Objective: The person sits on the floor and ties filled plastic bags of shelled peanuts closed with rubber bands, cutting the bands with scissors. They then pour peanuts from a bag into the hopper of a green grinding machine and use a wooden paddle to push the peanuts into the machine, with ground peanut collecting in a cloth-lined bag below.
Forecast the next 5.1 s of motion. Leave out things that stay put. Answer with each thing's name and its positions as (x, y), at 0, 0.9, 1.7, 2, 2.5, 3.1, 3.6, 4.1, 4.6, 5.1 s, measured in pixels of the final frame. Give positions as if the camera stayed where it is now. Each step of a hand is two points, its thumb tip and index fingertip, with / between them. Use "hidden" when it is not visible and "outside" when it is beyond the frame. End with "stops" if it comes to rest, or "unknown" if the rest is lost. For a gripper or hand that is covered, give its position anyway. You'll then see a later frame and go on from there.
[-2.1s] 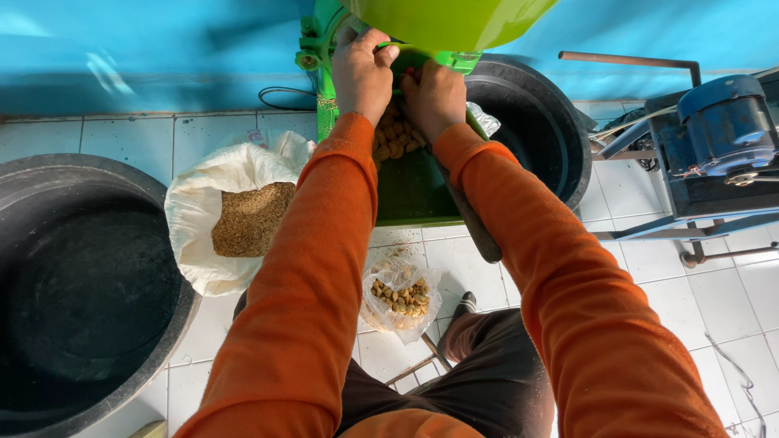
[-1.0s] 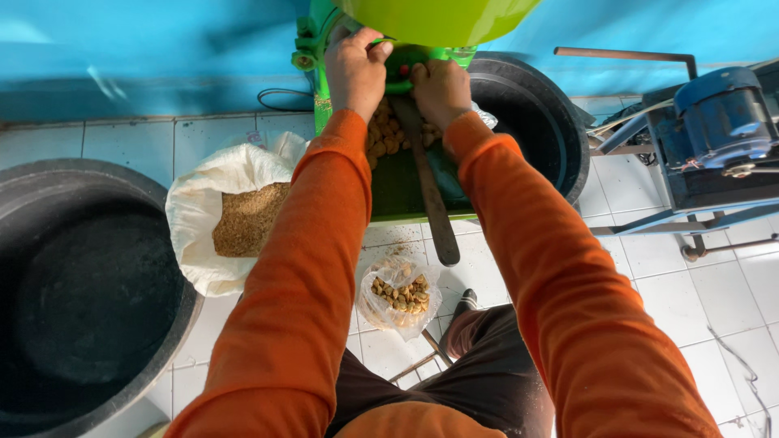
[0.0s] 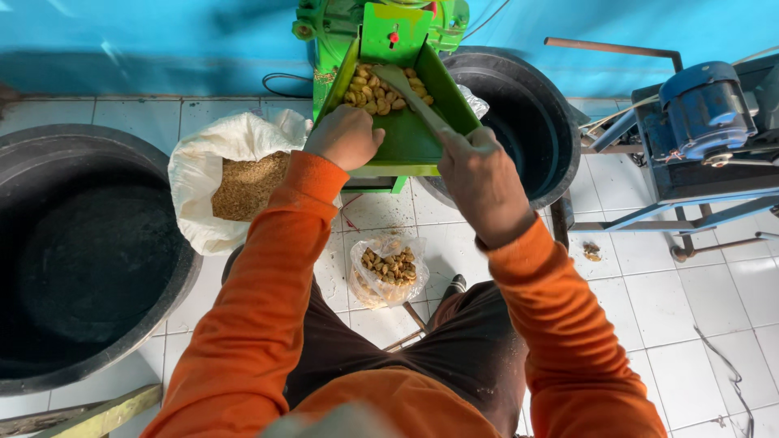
wooden paddle: (426, 113) (440, 152) (448, 157) (422, 144) (433, 130) (432, 112) (429, 123) (459, 132) (444, 123) (434, 134)
right hand: (449, 150)/(444, 128) (450, 176)/(451, 159) (457, 173)/(458, 160) (436, 159)/(434, 144) (433, 134)/(435, 132) (434, 115)/(436, 122) (432, 134)/(428, 130) (468, 134)/(466, 135) (458, 129)/(459, 132) (446, 138)/(446, 136)

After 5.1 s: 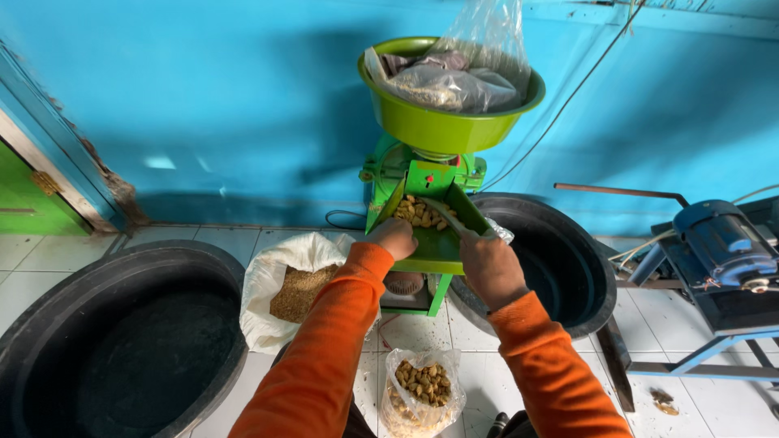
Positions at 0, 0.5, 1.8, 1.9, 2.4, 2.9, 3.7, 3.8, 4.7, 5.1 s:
wooden paddle: (453, 221) (457, 221) (461, 206) (458, 208) (443, 181) (443, 181) (443, 181) (443, 181) (437, 190) (452, 204)
left hand: (414, 242)/(405, 243) (413, 240)/(405, 243) (417, 173)/(410, 159) (417, 168)/(410, 156) (419, 167)/(418, 165) (417, 168)/(418, 167) (415, 167)/(415, 167) (415, 167)/(416, 166) (411, 209)/(411, 207) (415, 252)/(406, 242)
right hand: (470, 243)/(470, 242) (466, 233)/(471, 238) (484, 279)/(482, 259) (491, 281)/(491, 276) (444, 203)/(453, 215) (434, 185)/(432, 190) (429, 185)/(440, 195) (429, 186)/(438, 194) (458, 286)/(463, 249) (476, 247)/(478, 235)

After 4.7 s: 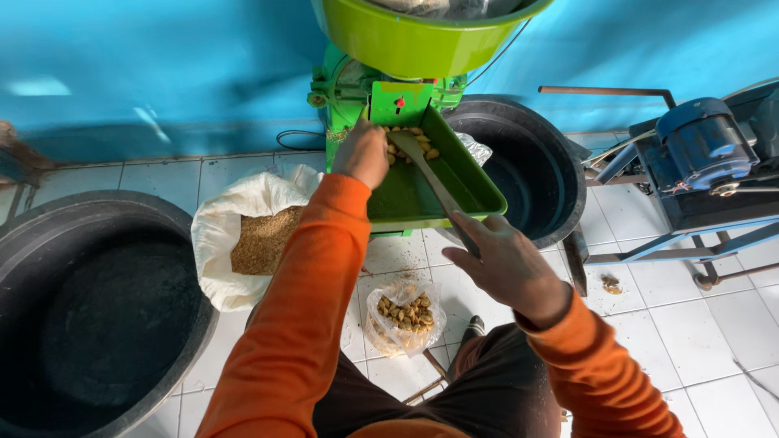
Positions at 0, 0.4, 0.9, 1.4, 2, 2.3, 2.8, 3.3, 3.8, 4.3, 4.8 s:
wooden paddle: (438, 189) (458, 202) (456, 198) (446, 193) (435, 185) (433, 185) (491, 204) (501, 192) (469, 179) (471, 197) (488, 189)
pile of loose peanuts: (409, 145) (390, 148) (392, 148) (396, 150) (399, 150) (398, 150) (414, 155) (415, 154) (407, 148) stops
left hand: (380, 142)/(379, 139) (389, 191)/(377, 179) (392, 191)/(376, 178) (390, 191)/(376, 181) (387, 189)/(374, 185) (389, 188)/(374, 181) (390, 161)/(393, 145) (381, 175)/(383, 173) (385, 180)/(380, 178) (382, 186)/(377, 186) (382, 189)/(381, 180)
right hand: (447, 251)/(451, 204) (467, 203)/(469, 187) (453, 180)/(460, 182) (446, 173)/(461, 186) (432, 181)/(446, 186) (429, 180)/(437, 175) (489, 209)/(495, 203) (473, 197)/(481, 195) (455, 192)/(460, 184) (451, 206)/(458, 190) (464, 197)/(471, 186)

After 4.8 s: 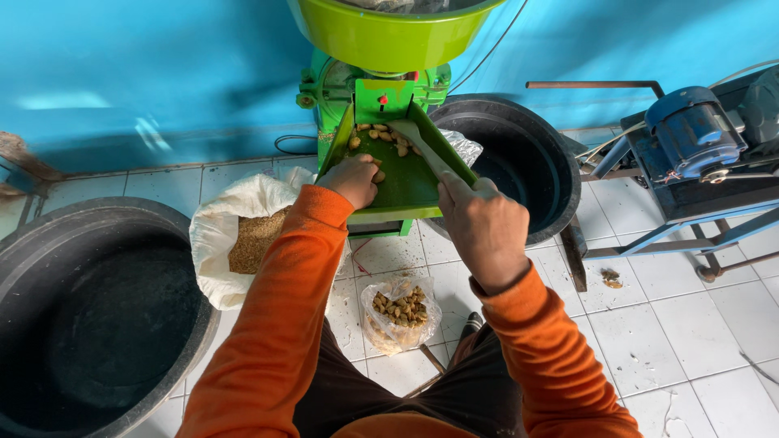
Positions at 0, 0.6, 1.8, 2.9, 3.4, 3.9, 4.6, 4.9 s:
wooden paddle: (432, 159) (415, 161) (423, 171) (412, 162) (400, 167) (407, 167) (398, 165) (398, 164)
right hand: (440, 184)/(447, 173) (424, 183)/(426, 167) (436, 194)/(440, 177) (419, 185)/(425, 174) (412, 191)/(417, 178) (411, 193)/(418, 184) (407, 195)/(412, 181) (405, 196)/(412, 177)

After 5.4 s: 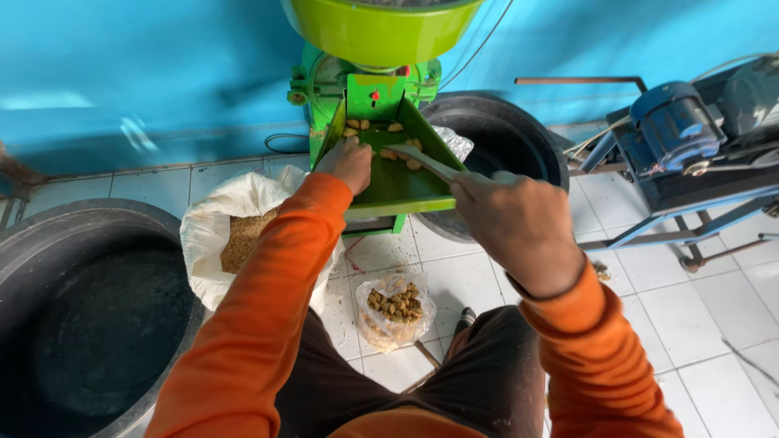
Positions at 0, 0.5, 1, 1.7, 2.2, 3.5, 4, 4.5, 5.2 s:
wooden paddle: (438, 168) (431, 157) (419, 157) (397, 158) (411, 160) (431, 159) (439, 162) (433, 162) (433, 130)
pile of loose peanuts: (389, 144) (388, 140) (393, 141) (393, 136) (395, 137) (376, 129) (385, 135) (382, 130) (392, 133)
left hand: (366, 165)/(365, 158) (373, 144)/(375, 133) (364, 177)/(358, 176) (360, 180)/(358, 179) (362, 181)/(356, 178) (367, 150)/(360, 148) (365, 140)/(364, 136) (370, 139)/(379, 130) (360, 112)/(353, 98)
right hand: (457, 186)/(464, 181) (438, 176)/(449, 172) (428, 175)/(435, 166) (409, 187)/(414, 169) (424, 178)/(433, 178) (443, 185)/(449, 174) (457, 196)/(465, 181) (441, 190)/(452, 179) (445, 138)/(458, 153)

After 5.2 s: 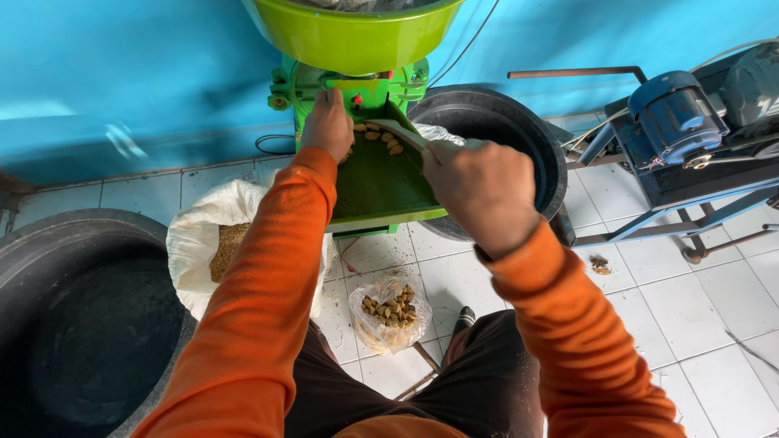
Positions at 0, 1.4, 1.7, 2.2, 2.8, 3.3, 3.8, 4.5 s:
wooden paddle: (414, 140) (444, 208) (447, 204) (452, 190) (412, 150) (417, 158) (391, 161) (386, 165)
pile of loose peanuts: (380, 136) (393, 146) (388, 145) (380, 135) (380, 134) (394, 147) (389, 140) (390, 139)
left hand: (345, 115)/(337, 101) (350, 151)/(354, 145) (354, 143)/(363, 132) (352, 132)/(352, 136) (350, 184)/(347, 173) (350, 184)/(344, 174) (356, 184)/(349, 173) (356, 182)/(348, 175)
right hand: (427, 148)/(441, 163) (483, 256)/(483, 231) (506, 265)/(506, 244) (495, 239)/(500, 224) (424, 172)/(436, 169) (444, 184)/(449, 174) (411, 183)/(419, 173) (398, 191)/(403, 176)

